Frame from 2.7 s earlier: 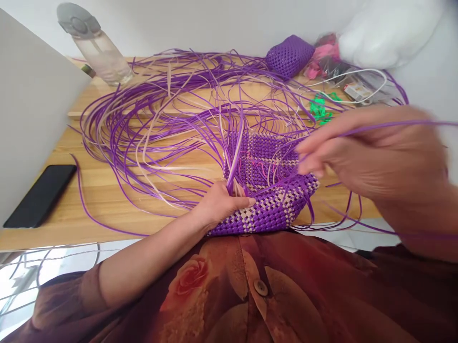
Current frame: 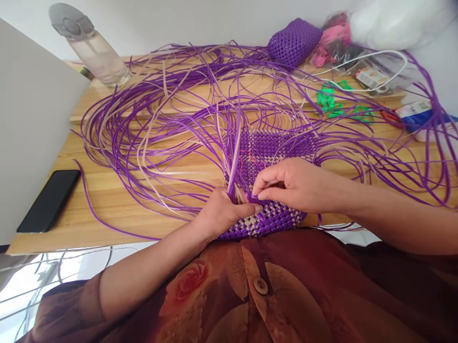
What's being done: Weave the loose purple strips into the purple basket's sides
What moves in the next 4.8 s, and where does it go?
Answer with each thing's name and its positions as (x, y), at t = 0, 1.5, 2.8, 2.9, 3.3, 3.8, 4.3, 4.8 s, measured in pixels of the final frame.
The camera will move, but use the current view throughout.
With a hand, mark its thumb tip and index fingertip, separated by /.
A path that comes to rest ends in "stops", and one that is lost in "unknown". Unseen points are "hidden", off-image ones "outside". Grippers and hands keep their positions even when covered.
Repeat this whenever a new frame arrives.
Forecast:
purple and beige woven basket: (270, 183) (270, 196) (272, 189) (272, 184) (272, 182) (274, 183) (275, 183) (280, 185)
purple plastic strip: (253, 195) hidden (250, 199) (252, 204) (256, 207) (272, 224) (272, 225) (268, 224)
left hand: (261, 210)/(248, 210) (262, 208)/(255, 205) (258, 209)/(248, 211) (257, 210)/(247, 211) (254, 212)/(245, 213) (257, 217)/(246, 215) (256, 214)/(247, 216) (263, 215)/(256, 216)

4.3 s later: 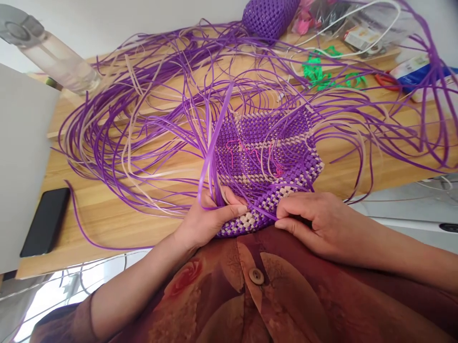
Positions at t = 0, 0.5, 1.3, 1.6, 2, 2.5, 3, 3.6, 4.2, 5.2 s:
purple and beige woven basket: (265, 171) (271, 173) (265, 176) (262, 178) (261, 179) (262, 165) (258, 178) (256, 177) (257, 169) (256, 170)
purple plastic strip: (266, 214) (263, 214) (235, 130) (220, 126) (215, 105) hidden hidden hidden hidden hidden
beige plastic strip: hidden hidden hidden hidden hidden hidden (245, 161) (234, 151) (249, 162) (262, 134)
left hand: (249, 206)/(240, 209) (256, 205)/(250, 207) (256, 209)/(249, 208) (252, 195)/(247, 203) (255, 206)/(248, 201) (249, 213)/(245, 202) (248, 209)/(243, 201) (249, 210)/(244, 202) (247, 203)/(240, 201) (243, 204)/(239, 202)
right hand: (278, 221)/(289, 230) (271, 220)/(285, 230) (229, 102)/(228, 109) (215, 105)/(210, 110) (216, 106)/(219, 115) (236, 219)/(227, 213) (252, 160)/(255, 161) (246, 191)/(243, 189) (258, 192)/(246, 192) (270, 200)/(234, 189)

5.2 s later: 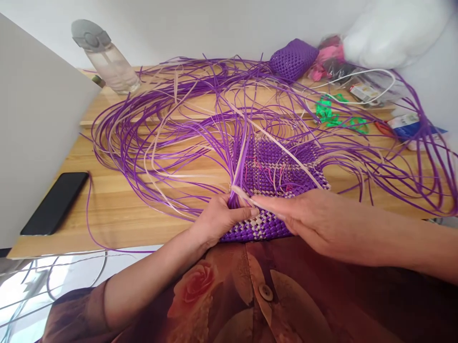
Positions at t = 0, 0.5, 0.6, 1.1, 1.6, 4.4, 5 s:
beige plastic strip: (286, 154) (269, 226) (272, 225) (278, 232) (284, 274) (251, 132) (258, 183)
right hand: (287, 213)/(253, 199) (278, 233)/(255, 196) (283, 234)/(256, 200) (285, 240)/(264, 206) (287, 221)/(262, 218) (258, 150)/(269, 167) (261, 200)/(269, 203)

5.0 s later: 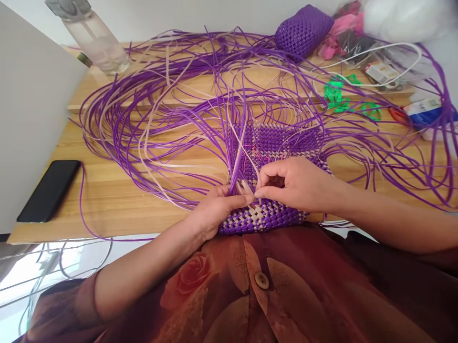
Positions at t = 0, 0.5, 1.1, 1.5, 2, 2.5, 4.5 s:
purple and beige woven basket: (275, 177) (276, 179) (275, 178) (278, 172) (277, 181) (275, 193) (280, 170)
beige plastic strip: (253, 173) (251, 177) (246, 183) (242, 165) (244, 169) hidden hidden
purple plastic strip: hidden hidden (266, 203) (240, 196) hidden hidden (205, 191)
left hand: (258, 200)/(255, 199) (270, 207)/(263, 198) (267, 208)/(261, 202) (264, 209)/(259, 200) (264, 208)/(253, 206) (263, 207)/(255, 203) (255, 205)/(254, 196)
right hand: (256, 192)/(264, 194) (258, 189)/(265, 196) (274, 207)/(272, 212) (247, 198)/(245, 194) unknown

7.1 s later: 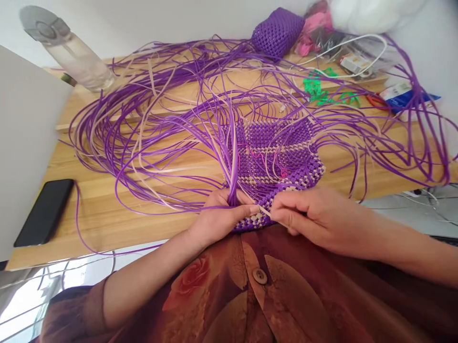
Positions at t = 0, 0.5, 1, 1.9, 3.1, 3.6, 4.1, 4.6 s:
purple and beige woven basket: (272, 173) (270, 183) (265, 174) (261, 174) (264, 166) (266, 168) (264, 178) (264, 180)
beige plastic strip: (265, 212) (238, 162) (227, 127) hidden hidden hidden hidden hidden
beige plastic strip: hidden hidden hidden (256, 121) (254, 153) (253, 155) (273, 218) (274, 217)
left hand: (264, 208)/(258, 211) (262, 208)/(255, 212) (252, 213)/(248, 206) (250, 202)/(245, 197) (254, 200)/(254, 193) (253, 199)/(249, 195) (252, 200)/(244, 199) (252, 200)/(248, 192)
right hand: (272, 210)/(283, 222) (236, 131)/(233, 136) (226, 111)/(235, 119) (260, 126)/(260, 124) (254, 194)/(247, 203) (254, 193)/(237, 193) (234, 184)/(239, 182) (225, 189)/(230, 188)

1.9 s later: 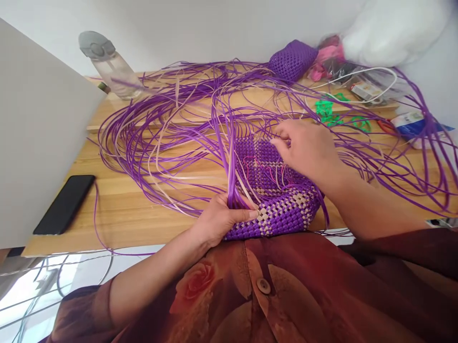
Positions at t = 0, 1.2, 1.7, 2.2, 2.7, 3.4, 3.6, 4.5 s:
beige plastic strip: (270, 138) (268, 168) (267, 170) (284, 234) (284, 233) (283, 233) (282, 234) (266, 234)
purple plastic strip: hidden hidden hidden hidden (230, 194) (236, 189) (243, 178) (262, 182)
left hand: (261, 215)/(255, 209) (265, 214)/(264, 207) (264, 213)/(259, 208) (262, 213)/(254, 212) (262, 213)/(258, 205) (263, 214)/(257, 207) (262, 214)/(256, 206) (259, 207)/(252, 209)
right hand: (274, 144)/(273, 141) (266, 208)/(257, 215) (266, 207)/(248, 205) (246, 196)/(251, 195) (238, 200)/(242, 200) (240, 192)/(241, 191) (250, 189)/(244, 178) (271, 210)/(282, 218)

